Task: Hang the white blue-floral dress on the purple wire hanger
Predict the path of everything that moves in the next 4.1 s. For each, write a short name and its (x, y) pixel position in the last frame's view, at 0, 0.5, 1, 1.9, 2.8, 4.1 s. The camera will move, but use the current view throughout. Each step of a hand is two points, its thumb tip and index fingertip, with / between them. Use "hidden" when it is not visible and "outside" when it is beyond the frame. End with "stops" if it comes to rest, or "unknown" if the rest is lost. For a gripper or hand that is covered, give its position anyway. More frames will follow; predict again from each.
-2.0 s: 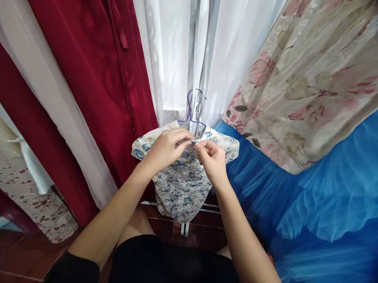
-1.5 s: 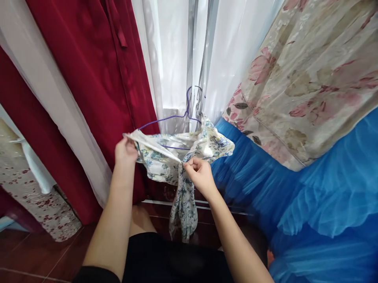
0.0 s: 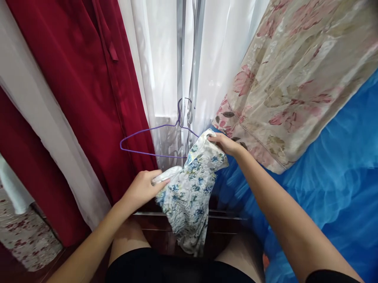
white blue-floral dress: (190, 193) (181, 175) (183, 179) (184, 200) (183, 189) (190, 187)
purple wire hanger: (177, 135) (177, 135) (178, 123) (198, 125) (191, 137) (191, 137)
left hand: (169, 180)/(159, 186) (141, 140)/(144, 137) (156, 130)/(152, 130) (152, 148)/(164, 160) (166, 208)/(165, 201) (187, 219)/(188, 216)
right hand: (209, 139)/(210, 139) (213, 141)/(212, 141) (224, 130)/(229, 136) (244, 150)/(242, 155) (188, 201)/(185, 210) (188, 216)/(192, 226)

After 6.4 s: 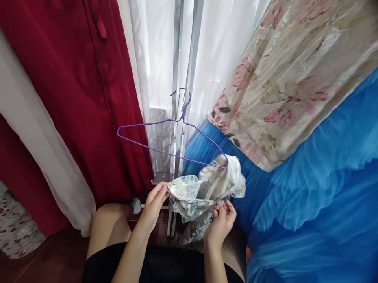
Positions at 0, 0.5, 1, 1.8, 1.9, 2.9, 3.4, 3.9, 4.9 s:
white blue-floral dress: (206, 197) (182, 234) (187, 236) (169, 187) (166, 185) (167, 193) (186, 182) (179, 179) hidden
purple wire hanger: (179, 132) (179, 132) (179, 132) (179, 132) (179, 132) (187, 129) (183, 126) (181, 126) hidden
left hand: (168, 186)/(172, 189) (185, 206)/(192, 208) (159, 237)/(162, 237) (124, 155)/(130, 156) (122, 149)/(132, 145) (155, 131)/(156, 130) (143, 130)/(145, 129) (138, 135)/(135, 143) unknown
right hand: (220, 201)/(223, 201) (193, 216)/(179, 209) (203, 250)/(187, 228) (199, 155)/(194, 146) (200, 157)/(194, 152) (220, 159)/(230, 140) (232, 149)/(224, 153) (232, 148)/(210, 153) unknown

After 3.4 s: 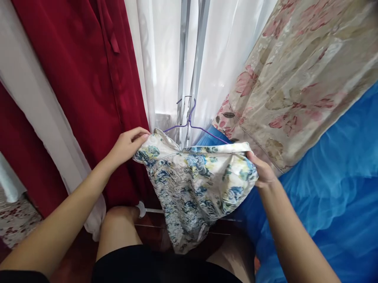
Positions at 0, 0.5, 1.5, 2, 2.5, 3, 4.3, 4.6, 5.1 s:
white blue-floral dress: (192, 187) (185, 184) hidden hidden (161, 182) (163, 182) (172, 178) (171, 185) (162, 174)
purple wire hanger: (189, 132) (188, 132) hidden hidden (177, 129) stops
left hand: (150, 136)/(152, 134) (145, 140)/(142, 148) unknown
right hand: (237, 155)/(229, 159) (237, 154)/(215, 158) unknown

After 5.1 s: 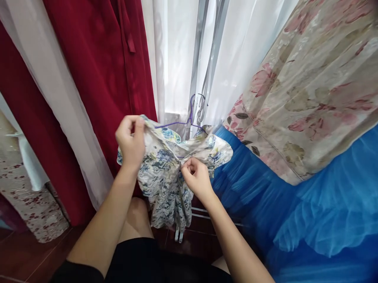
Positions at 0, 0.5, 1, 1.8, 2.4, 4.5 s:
white blue-floral dress: (172, 173) (188, 187) (219, 232) (187, 189) (187, 174) (191, 189)
purple wire hanger: (189, 129) (189, 129) (189, 129) (189, 129) (186, 128) (201, 127)
left hand: (140, 120)/(143, 124) (166, 167)/(168, 171) (204, 231)/(211, 220) (143, 165)/(144, 167) (147, 137)/(153, 131) unknown
right hand: (183, 167)/(184, 171) (194, 187)/(194, 188) (219, 206)/(217, 209) (217, 145)/(215, 146) (214, 145)/(210, 144) (254, 151)/(250, 159)

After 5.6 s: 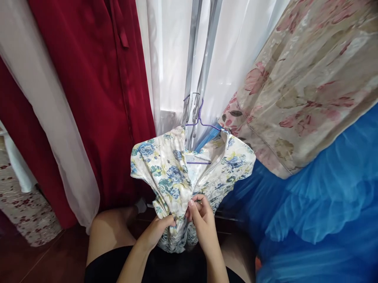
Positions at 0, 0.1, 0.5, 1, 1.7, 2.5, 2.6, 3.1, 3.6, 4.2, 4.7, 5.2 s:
white blue-floral dress: (186, 185) (187, 185) (188, 187) (193, 178) (195, 178) (195, 177) (195, 177) (193, 178) (187, 176) (188, 179) (194, 180) (186, 173)
left hand: (174, 220)/(179, 212) (176, 223)/(181, 215) (169, 206)/(169, 200) (188, 208)/(187, 204) (193, 209)/(191, 215) (193, 212)/(190, 218) (193, 212)/(190, 218) (192, 215)/(190, 220) (190, 215)/(188, 219) (189, 216)/(187, 220) (202, 144)/(206, 146) (126, 129)/(131, 130)
right hand: (189, 200)/(188, 208) (192, 201)/(191, 203) (198, 205)/(199, 217) (193, 205)/(194, 216) (197, 207)/(195, 216) (199, 206)/(195, 211) (199, 205)/(195, 209) (200, 195)/(196, 198) (200, 168)/(197, 170) (206, 143)/(204, 146) (206, 151)/(205, 157) (190, 178)/(190, 181)

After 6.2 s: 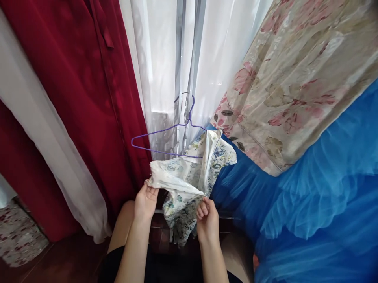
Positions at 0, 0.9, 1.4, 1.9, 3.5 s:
white blue-floral dress: (190, 185) (186, 240) (200, 244) (169, 184) (179, 193)
left hand: (148, 182)/(148, 180) (192, 209)/(195, 191) (156, 222)/(148, 223) (140, 141)/(144, 143) (129, 145)/(132, 143)
right hand: (205, 197)/(205, 203) (201, 217)/(187, 211) (235, 247)/(229, 237) (200, 155)/(198, 158) (227, 167)/(206, 169)

